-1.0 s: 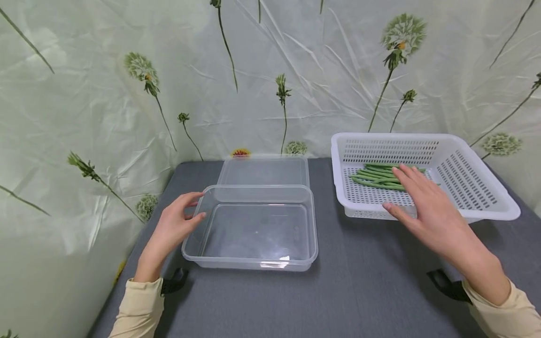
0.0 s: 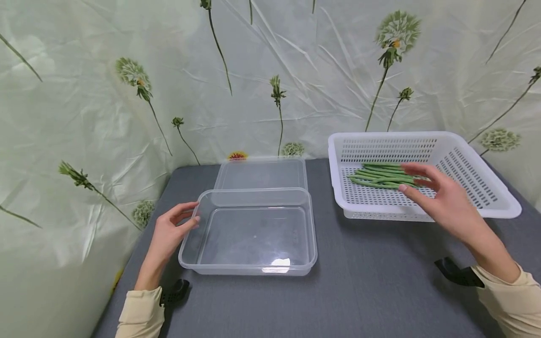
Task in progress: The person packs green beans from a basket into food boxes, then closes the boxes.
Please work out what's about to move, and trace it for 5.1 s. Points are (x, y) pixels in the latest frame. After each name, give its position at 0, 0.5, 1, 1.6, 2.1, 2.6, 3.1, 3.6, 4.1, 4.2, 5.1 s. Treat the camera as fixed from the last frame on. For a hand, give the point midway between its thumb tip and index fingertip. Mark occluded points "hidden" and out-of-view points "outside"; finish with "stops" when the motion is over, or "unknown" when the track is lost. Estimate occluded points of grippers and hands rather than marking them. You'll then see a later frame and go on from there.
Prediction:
green bean: hidden hidden hidden hidden (400, 180) (400, 181) (402, 175) (405, 167) (409, 162) (408, 161) (380, 161)
right hand: (401, 178) (408, 162) (390, 160) (389, 171) (391, 178) (389, 179) (390, 170) (394, 157) (398, 150) (399, 149) (373, 146)

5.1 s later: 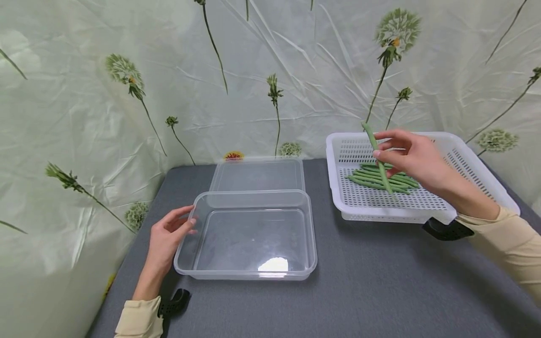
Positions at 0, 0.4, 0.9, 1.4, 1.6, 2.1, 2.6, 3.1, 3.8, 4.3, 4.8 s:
green bean: (380, 162) (352, 172) (319, 185) (288, 208) (278, 218) (267, 244) stops
right hand: (373, 147) (347, 158) (314, 170) (278, 193) (267, 204) (264, 213) (278, 205) (317, 194) (366, 181) (377, 172) (384, 159)

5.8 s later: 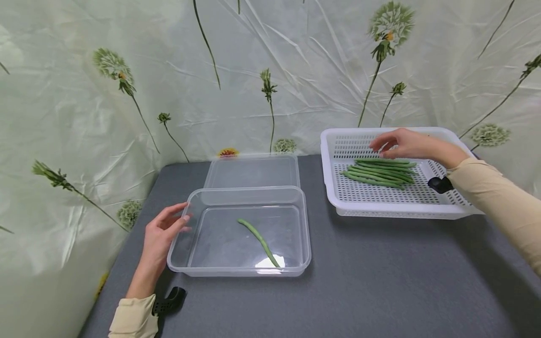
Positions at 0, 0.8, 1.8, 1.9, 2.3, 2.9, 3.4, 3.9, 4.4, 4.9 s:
green bean: (385, 161) (385, 161) (389, 163) (389, 162) (391, 161) (388, 158) (377, 153) (361, 149) (346, 161) (327, 173)
right hand: (375, 152) (378, 163) (380, 163) (380, 163) (382, 159) (382, 153) (372, 146) (357, 144) (344, 157) (324, 168)

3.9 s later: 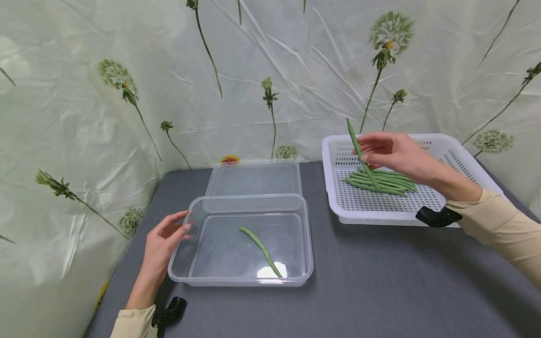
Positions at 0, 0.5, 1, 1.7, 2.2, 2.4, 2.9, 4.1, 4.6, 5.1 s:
green bean: (362, 157) (347, 169) (327, 181) (286, 215) (275, 232) (268, 244) stops
right hand: (358, 151) (345, 165) (326, 176) (279, 207) (265, 226) (265, 225) (269, 225) (319, 199) (332, 191) (347, 179)

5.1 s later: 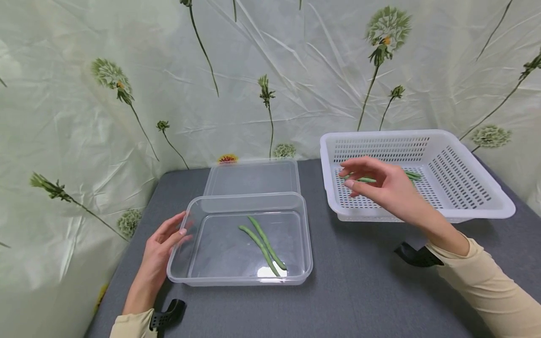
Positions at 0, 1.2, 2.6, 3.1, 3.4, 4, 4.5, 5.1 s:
green bean: (389, 170) (389, 170) (393, 166) (390, 162) (385, 164) (376, 163) (347, 168) (308, 194)
right hand: (345, 177) (375, 160) (380, 164) (378, 152) (373, 153) (365, 148) (340, 154) (300, 181)

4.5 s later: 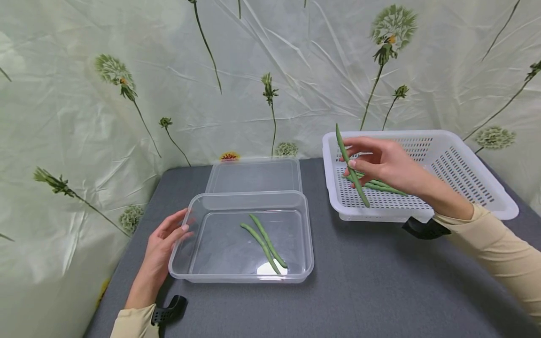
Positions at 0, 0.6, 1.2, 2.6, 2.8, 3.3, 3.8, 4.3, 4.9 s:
green bean: (350, 168) (311, 193) (284, 220) (276, 241) stops
right hand: (343, 154) (302, 180) (273, 207) (316, 185) (328, 180) (356, 175) (378, 162) (383, 158) (382, 167)

